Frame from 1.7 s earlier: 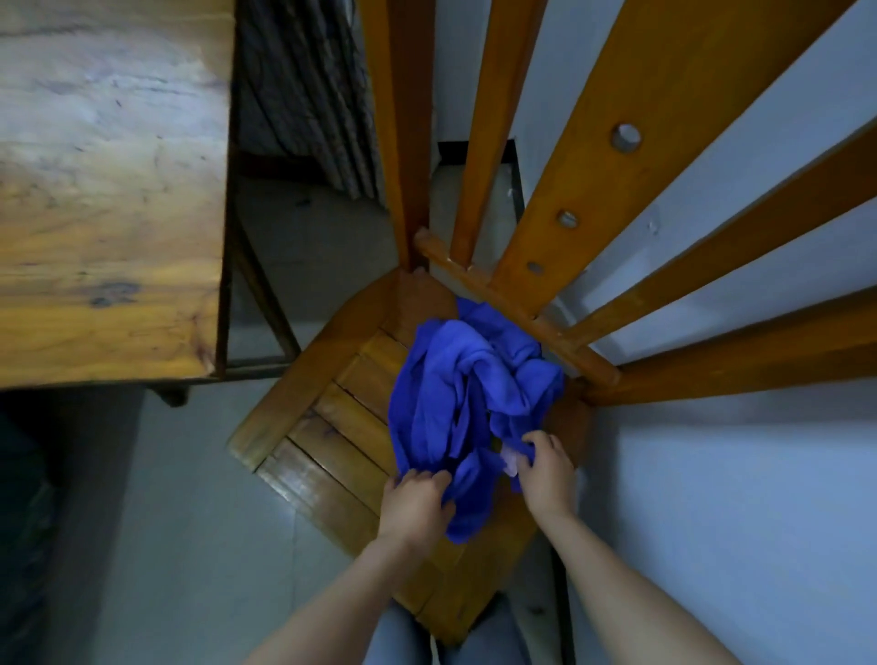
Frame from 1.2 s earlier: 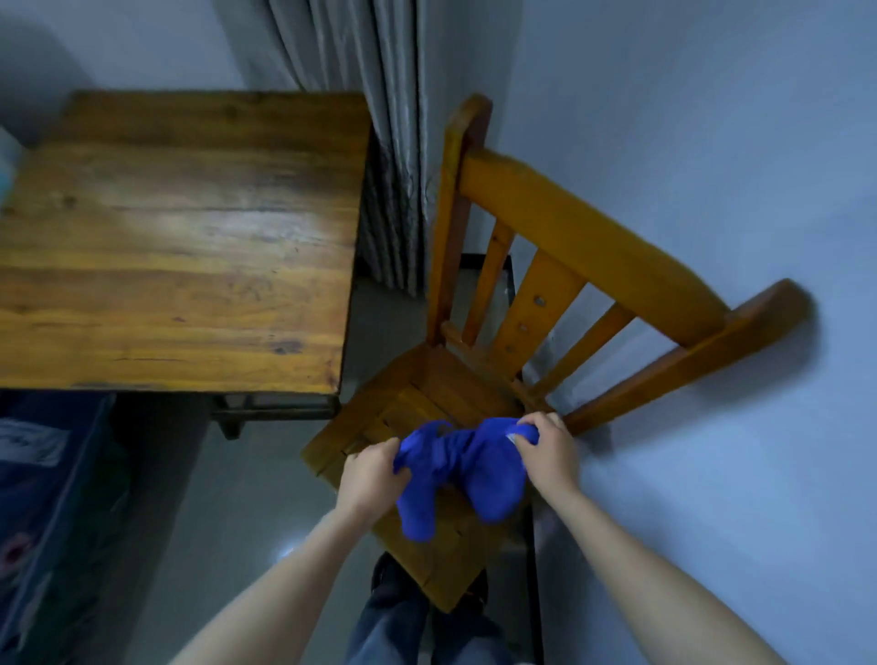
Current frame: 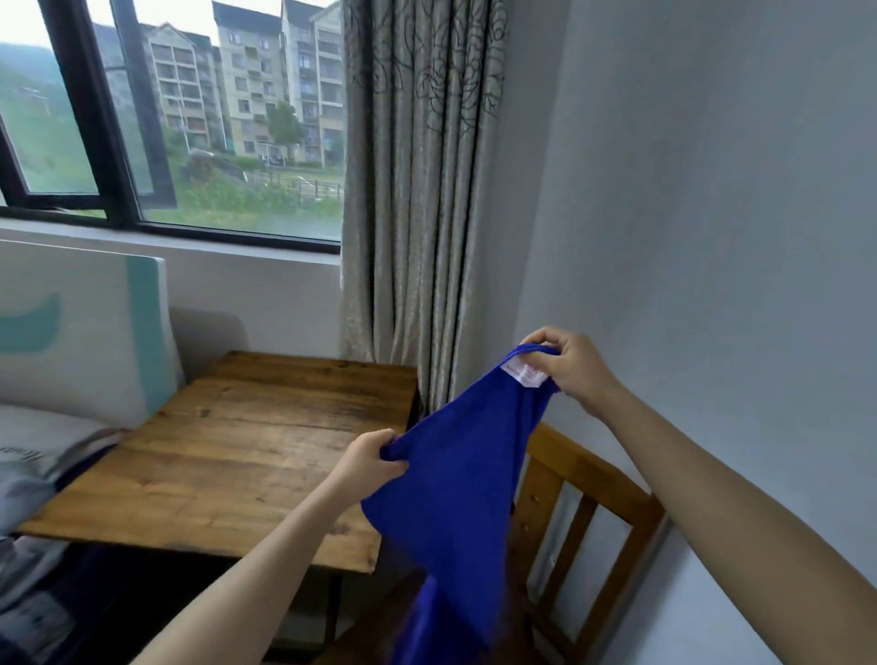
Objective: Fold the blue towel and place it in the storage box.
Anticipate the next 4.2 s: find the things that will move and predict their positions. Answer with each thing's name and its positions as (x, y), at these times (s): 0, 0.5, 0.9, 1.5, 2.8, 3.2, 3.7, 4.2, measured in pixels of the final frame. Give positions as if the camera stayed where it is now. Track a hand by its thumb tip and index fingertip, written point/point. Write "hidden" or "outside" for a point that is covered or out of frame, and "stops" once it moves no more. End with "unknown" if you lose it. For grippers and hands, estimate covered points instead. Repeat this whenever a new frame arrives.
blue towel with white label: (459, 494) (433, 499) (423, 505) (449, 462) outside outside outside outside
left hand: (403, 464)/(400, 464) (336, 402)/(334, 397) (331, 369)/(333, 369) (339, 327)/(341, 331) outside outside outside outside
right hand: (518, 351)/(518, 353) (556, 390)/(553, 394) (577, 383)/(568, 383) (600, 342)/(600, 347) outside outside outside outside

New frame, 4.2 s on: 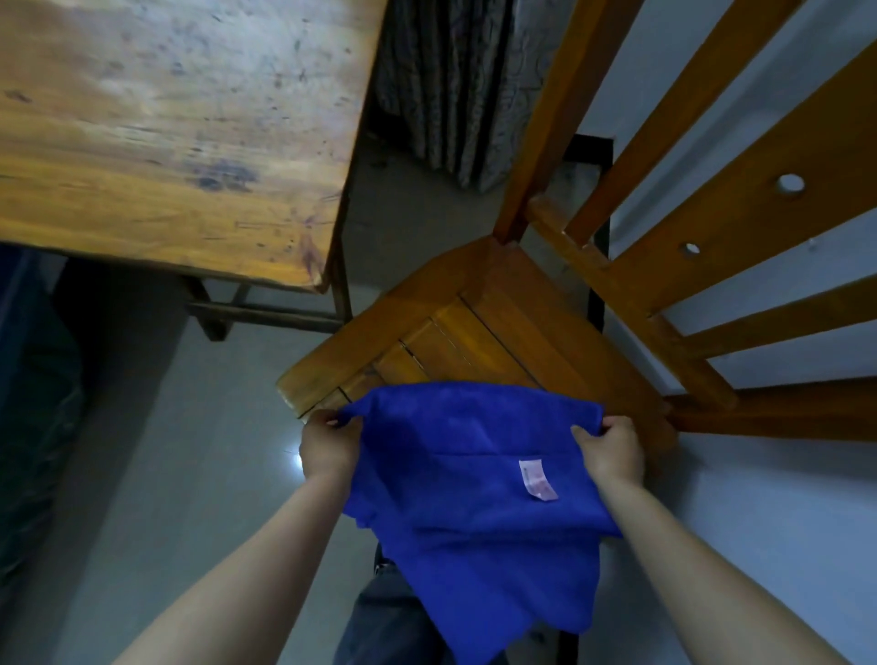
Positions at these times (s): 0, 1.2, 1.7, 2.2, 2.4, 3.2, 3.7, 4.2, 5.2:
blue towel with white label: (477, 500) (473, 458) (467, 452) (466, 452) (457, 441) (460, 431) (466, 456) (460, 497) (466, 469)
left hand: (355, 416)/(344, 412) (375, 372)/(358, 366) (306, 327)/(315, 326) (325, 329)/(296, 325) (314, 407)/(281, 398) (395, 557)/(410, 571) unknown
right hand: (574, 424)/(592, 428) (586, 362)/(584, 360) (586, 349)/(575, 364) (587, 347)/(591, 353) (610, 426)/(622, 413) (599, 578)/(607, 598) (623, 603)/(648, 604) (653, 635)/(675, 609) (602, 566)/(612, 536)

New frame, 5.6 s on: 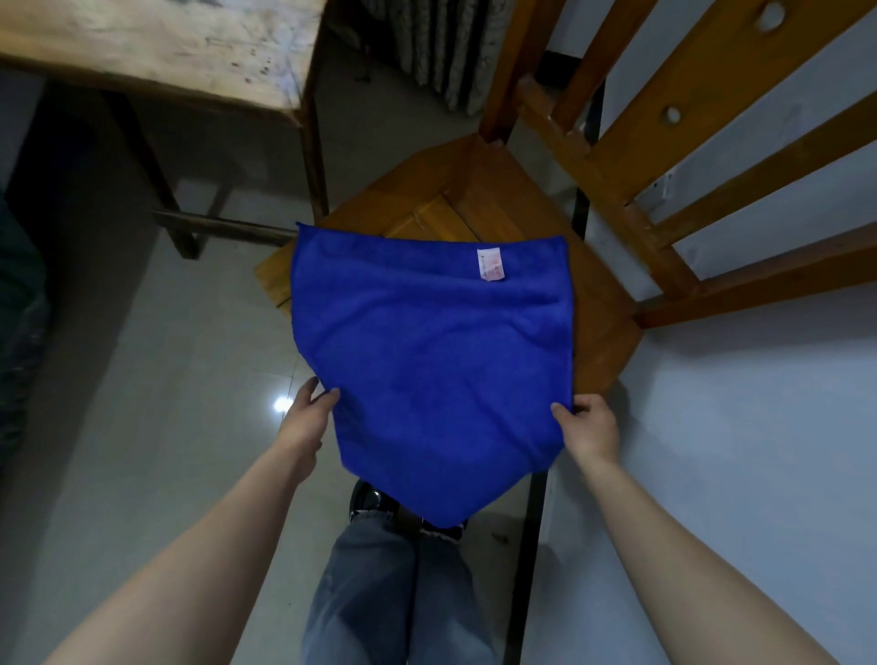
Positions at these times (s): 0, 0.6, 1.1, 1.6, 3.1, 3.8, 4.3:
blue towel with white label: (438, 363) (442, 362) (448, 364) (442, 357) (438, 348) (437, 298) (437, 294)
left hand: (338, 384)/(316, 374) (312, 396)/(317, 400) (321, 245)/(316, 208) (322, 251)/(322, 246) (268, 459)/(284, 433) (294, 235)/(297, 229) (386, 330)/(365, 267)
right hand: (554, 400)/(568, 398) (566, 421)/(572, 426) (543, 257)/(552, 220) (561, 266)/(562, 264) (602, 454)/(600, 445) (599, 265)/(603, 259) (497, 327)/(517, 281)

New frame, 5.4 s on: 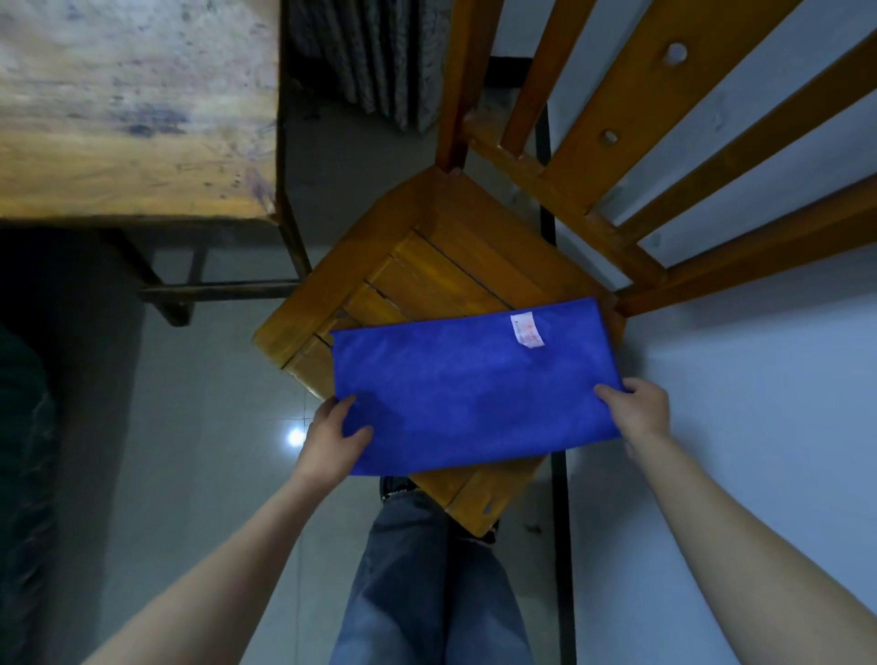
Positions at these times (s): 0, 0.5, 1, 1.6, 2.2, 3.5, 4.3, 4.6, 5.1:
blue towel with white label: (476, 389) (437, 391) (429, 385) (420, 397) (426, 402) (487, 497) (520, 465) hidden hidden
left hand: (367, 420)/(350, 387) (367, 388)/(365, 370) (351, 367)/(372, 369) (346, 355)/(338, 347) (392, 459)/(380, 404) (453, 554)/(459, 520) (395, 543)/(422, 477) unknown
right hand: (598, 384)/(600, 388) (420, 427)/(424, 419) (384, 422)/(391, 415) (426, 419)/(421, 369) (464, 505)/(461, 439) (527, 582)/(515, 554) (628, 503)/(604, 488) unknown

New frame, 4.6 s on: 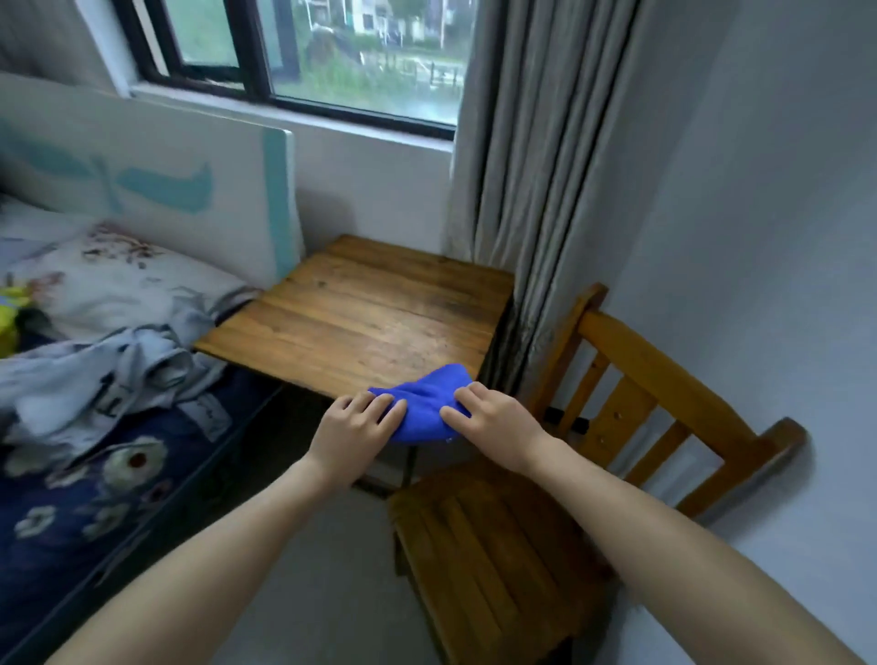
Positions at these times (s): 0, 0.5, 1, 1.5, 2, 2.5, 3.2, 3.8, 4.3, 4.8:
blue towel with white label: (425, 404) outside outside outside outside outside outside outside outside outside
left hand: (381, 417)/(396, 400) outside outside outside outside outside outside outside outside outside
right hand: (471, 419)/(457, 410) (52, 339)/outside outside outside outside outside outside outside outside outside

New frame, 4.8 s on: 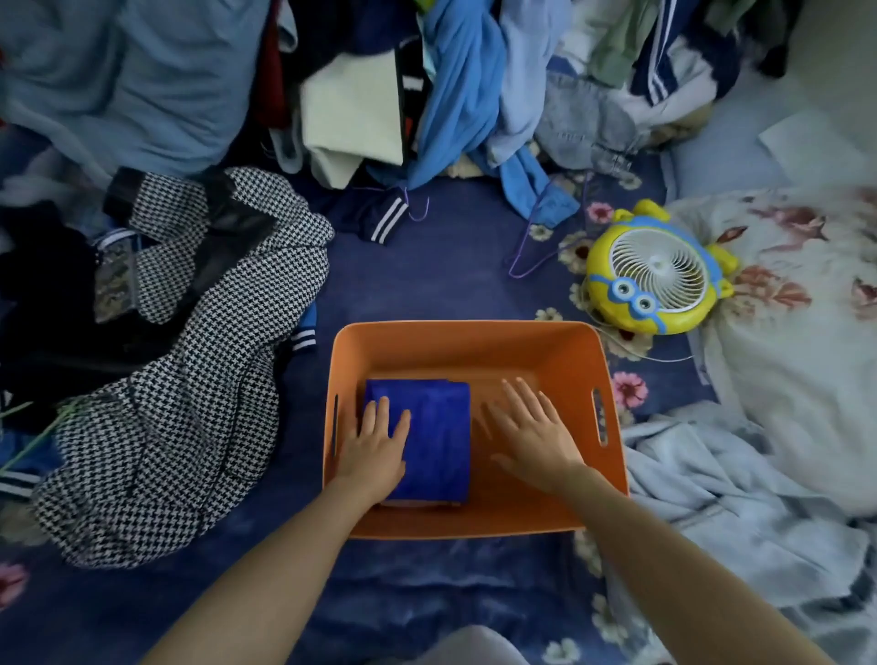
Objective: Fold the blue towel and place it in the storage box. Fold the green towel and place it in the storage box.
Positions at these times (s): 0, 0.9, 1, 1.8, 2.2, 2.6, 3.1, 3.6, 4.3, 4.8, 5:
left hand: (406, 454)/(405, 400) outside outside unknown
right hand: (488, 446)/(484, 391) (689, 609)/(664, 521) outside/(670, 619) unknown

